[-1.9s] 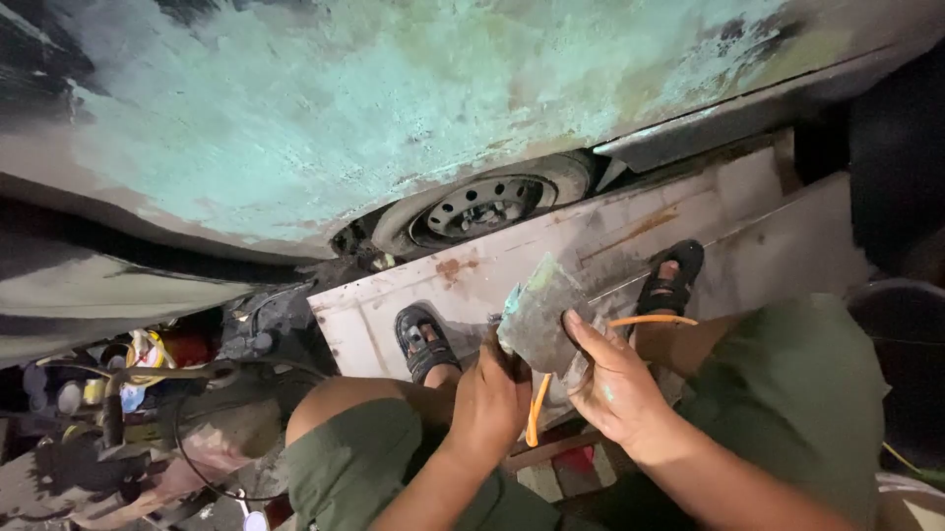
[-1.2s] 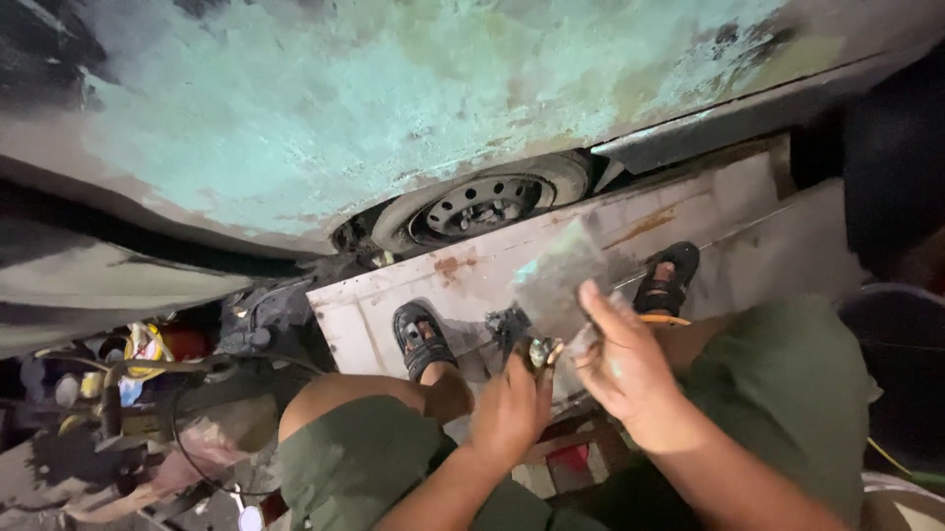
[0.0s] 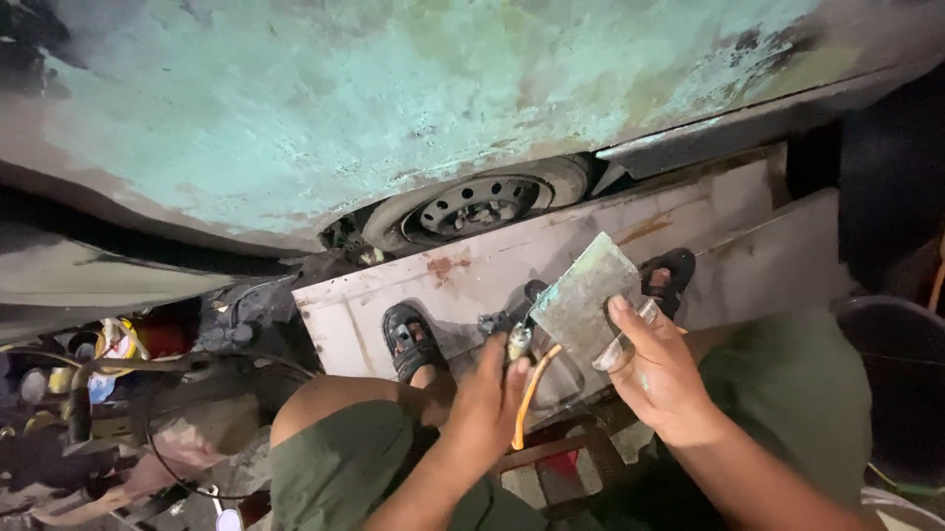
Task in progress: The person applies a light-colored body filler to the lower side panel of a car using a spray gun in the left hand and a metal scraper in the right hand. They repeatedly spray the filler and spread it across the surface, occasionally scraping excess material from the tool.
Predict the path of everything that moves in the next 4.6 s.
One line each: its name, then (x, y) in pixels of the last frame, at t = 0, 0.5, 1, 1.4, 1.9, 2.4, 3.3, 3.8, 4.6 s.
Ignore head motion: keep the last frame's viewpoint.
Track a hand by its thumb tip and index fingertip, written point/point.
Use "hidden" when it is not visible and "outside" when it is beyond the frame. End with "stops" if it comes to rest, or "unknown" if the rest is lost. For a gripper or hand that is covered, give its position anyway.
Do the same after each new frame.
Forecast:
wide metal scraper: (589, 299) (596, 306) (587, 311) (591, 307) (587, 310) (599, 295) (586, 345) (580, 338) (605, 303)
small filler-covered putty knife: (520, 339) (504, 317) (528, 330) (525, 341) (526, 337) (509, 352) (522, 338) (523, 348) (526, 339)
left hand: (523, 362)/(512, 336) (516, 354)/(481, 329) (541, 365)/(517, 330) (514, 369)/(530, 349) (521, 373)/(506, 334) (498, 396)/(521, 382) (526, 368)/(498, 343) (527, 383)/(513, 340) (522, 368)/(509, 326)
right hand: (615, 304)/(610, 309) (619, 313)/(600, 305) (609, 315)/(598, 314) (616, 310)/(598, 297) (611, 309)/(598, 298) (622, 297)/(608, 293) (637, 362)/(597, 344) (637, 350)/(584, 343) (628, 329)/(626, 307)

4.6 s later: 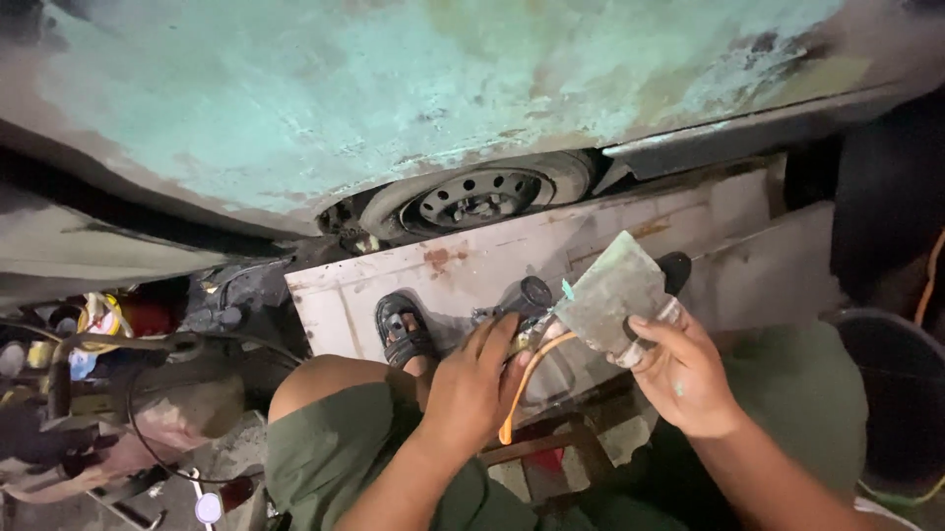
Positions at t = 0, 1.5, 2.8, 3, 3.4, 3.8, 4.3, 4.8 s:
wide metal scraper: (613, 298) (602, 341) (650, 291) (654, 289) (660, 288) (652, 289) (655, 286) (654, 316)
left hand: (526, 359)/(514, 316) (515, 346)/(500, 375) (535, 352)/(536, 378) (536, 352)/(539, 375) (535, 351)/(546, 367) (536, 351)/(550, 365) (538, 354)/(549, 364) (535, 352)/(541, 371)
right hand: (634, 325)/(634, 303) (620, 364)/(602, 349) (665, 319)/(653, 287) (665, 322)/(702, 354) (669, 322)/(714, 354) (666, 346)/(680, 361) (663, 319)/(676, 343) (660, 343)/(670, 334)

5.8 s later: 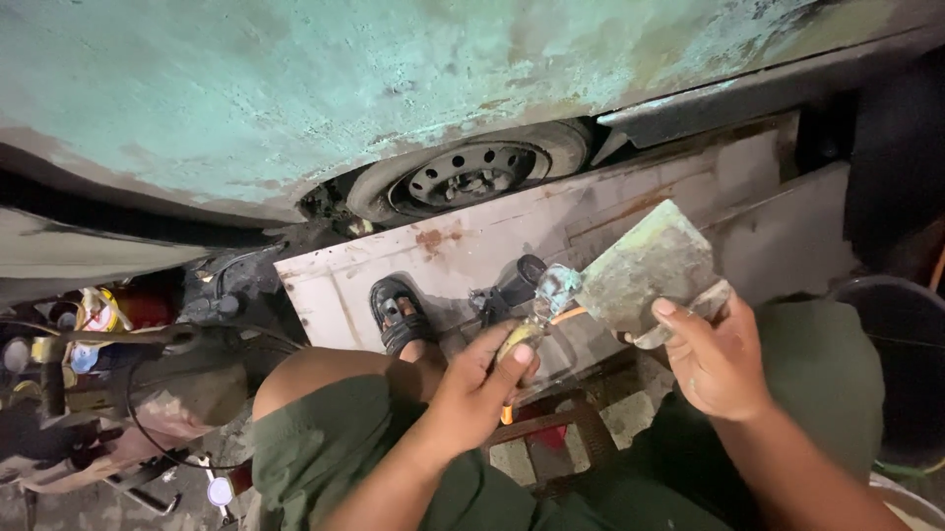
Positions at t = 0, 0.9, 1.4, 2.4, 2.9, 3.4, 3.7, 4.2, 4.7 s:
wide metal scraper: (650, 274) (638, 282) (620, 288) (607, 325) (614, 302) (609, 295) (602, 296) stops
small filler-covered putty knife: (539, 319) (539, 318) (541, 337) (514, 302) (497, 302) (504, 302) (505, 305) (525, 316) (531, 325)
left hand: (525, 349)/(537, 353) (525, 355)/(525, 322) (540, 379)/(536, 331) (508, 334)/(502, 296) (488, 334)/(480, 294) (503, 336)/(483, 306) (526, 342)/(489, 301) (544, 355)/(511, 314) (548, 356)/(521, 321)
right hand: (660, 304)/(650, 281) (658, 310)/(648, 281) (640, 315)/(645, 313) (635, 332)/(619, 321) (653, 307)/(626, 303) (631, 330)/(629, 318) (623, 326)/(631, 332) (603, 322)/(623, 373) (610, 316)/(605, 306)

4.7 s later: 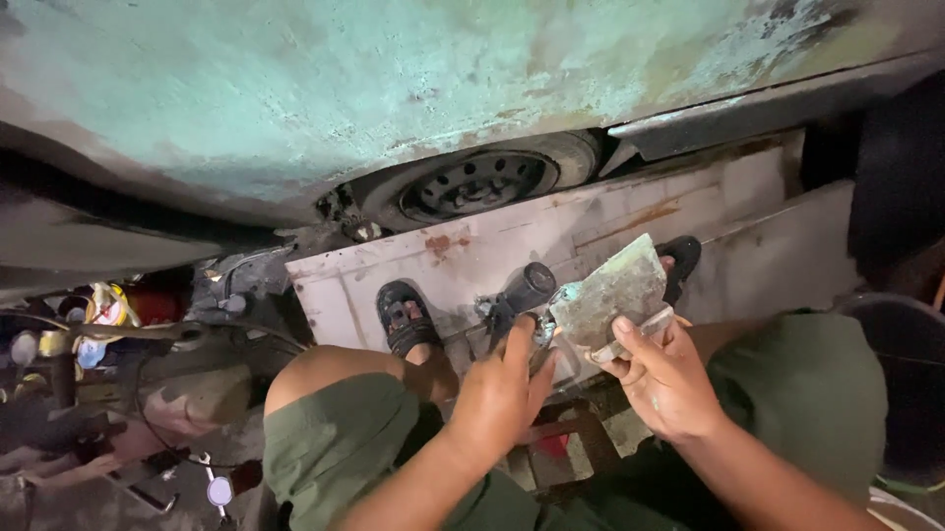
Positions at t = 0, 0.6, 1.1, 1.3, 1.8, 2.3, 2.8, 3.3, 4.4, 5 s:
wide metal scraper: (610, 298) (617, 298) (660, 285) (685, 288) (612, 333) (624, 320) (631, 295) (623, 300) (605, 320) (603, 306)
small filler-covered putty knife: (542, 330) (543, 334) (565, 362) (548, 336) (545, 335) (541, 335) (530, 323) (548, 327) (522, 328) (528, 321)
left hand: (558, 362)/(532, 326) (547, 365)/(527, 324) (554, 391)/(552, 350) (558, 377)/(535, 333) (547, 385)/(539, 324) (552, 372)/(533, 321) (531, 351)/(518, 316) (547, 369)/(533, 320) (516, 347)/(539, 346) (528, 350)/(512, 313)
right hand: (620, 323)/(616, 313) (623, 324)/(642, 347) (669, 315)/(650, 299) (689, 311)/(709, 344) (628, 348)/(614, 327) (633, 339)/(626, 314) (647, 327)/(647, 305) (632, 322)/(658, 337) (627, 338)/(612, 316) (625, 330)/(618, 308)

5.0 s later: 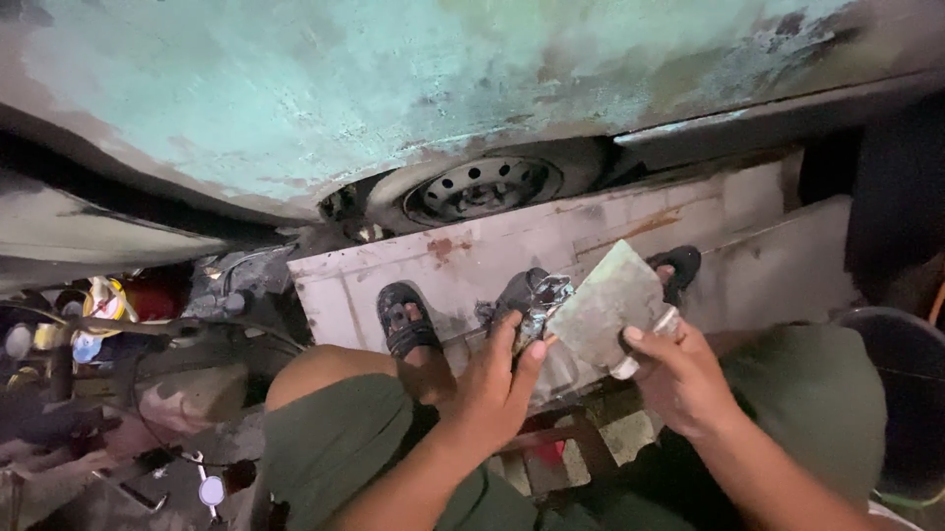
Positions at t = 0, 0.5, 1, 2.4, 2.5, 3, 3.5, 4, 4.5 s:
wide metal scraper: (608, 308) (597, 308) (595, 309) (674, 290) (653, 307) (598, 316) (619, 294) (615, 300) (612, 300)
small filler-covered putty knife: (534, 320) (532, 328) (532, 329) (522, 310) (528, 311) (531, 319) (513, 313) (538, 322) (536, 304)
left hand: (535, 349)/(517, 313) (541, 349)/(521, 307) (541, 352)/(527, 331) (533, 338)/(513, 303) (529, 339)/(512, 304) (519, 339)/(511, 314) (519, 337)/(514, 309) (545, 357)/(531, 315) (490, 327)/(518, 299)
right hand: (630, 331)/(623, 310) (615, 329)/(608, 321) (609, 336)/(611, 329) (673, 323)/(661, 350) (660, 327)/(653, 306) (657, 317)/(607, 313) (633, 322)/(631, 344) (633, 327)/(626, 322) (633, 325)/(629, 338)

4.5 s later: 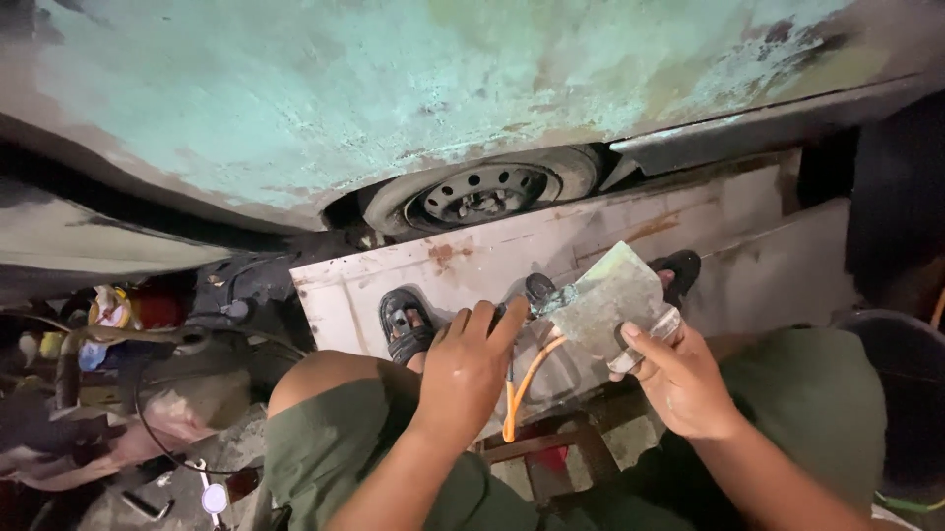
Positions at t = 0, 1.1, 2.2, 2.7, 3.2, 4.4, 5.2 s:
wide metal scraper: (610, 305) (601, 325) (596, 307) (608, 304) (660, 280) (648, 285) (642, 288)
small filler-covered putty knife: (534, 310) (525, 325) (544, 337) (552, 344) (548, 334) (518, 324) (560, 351)
left hand: (489, 334)/(516, 305) (525, 345)/(530, 357) (556, 364)/(533, 317) (560, 370)/(545, 327) (551, 371)/(545, 335) (521, 354)/(535, 359) (562, 377)/(558, 338)
right hand: (631, 330)/(627, 343) (632, 338)/(613, 321) (613, 334)/(614, 344) (620, 329)/(617, 326) (665, 312)/(652, 353) (656, 318)/(643, 308) (660, 318)/(659, 351)

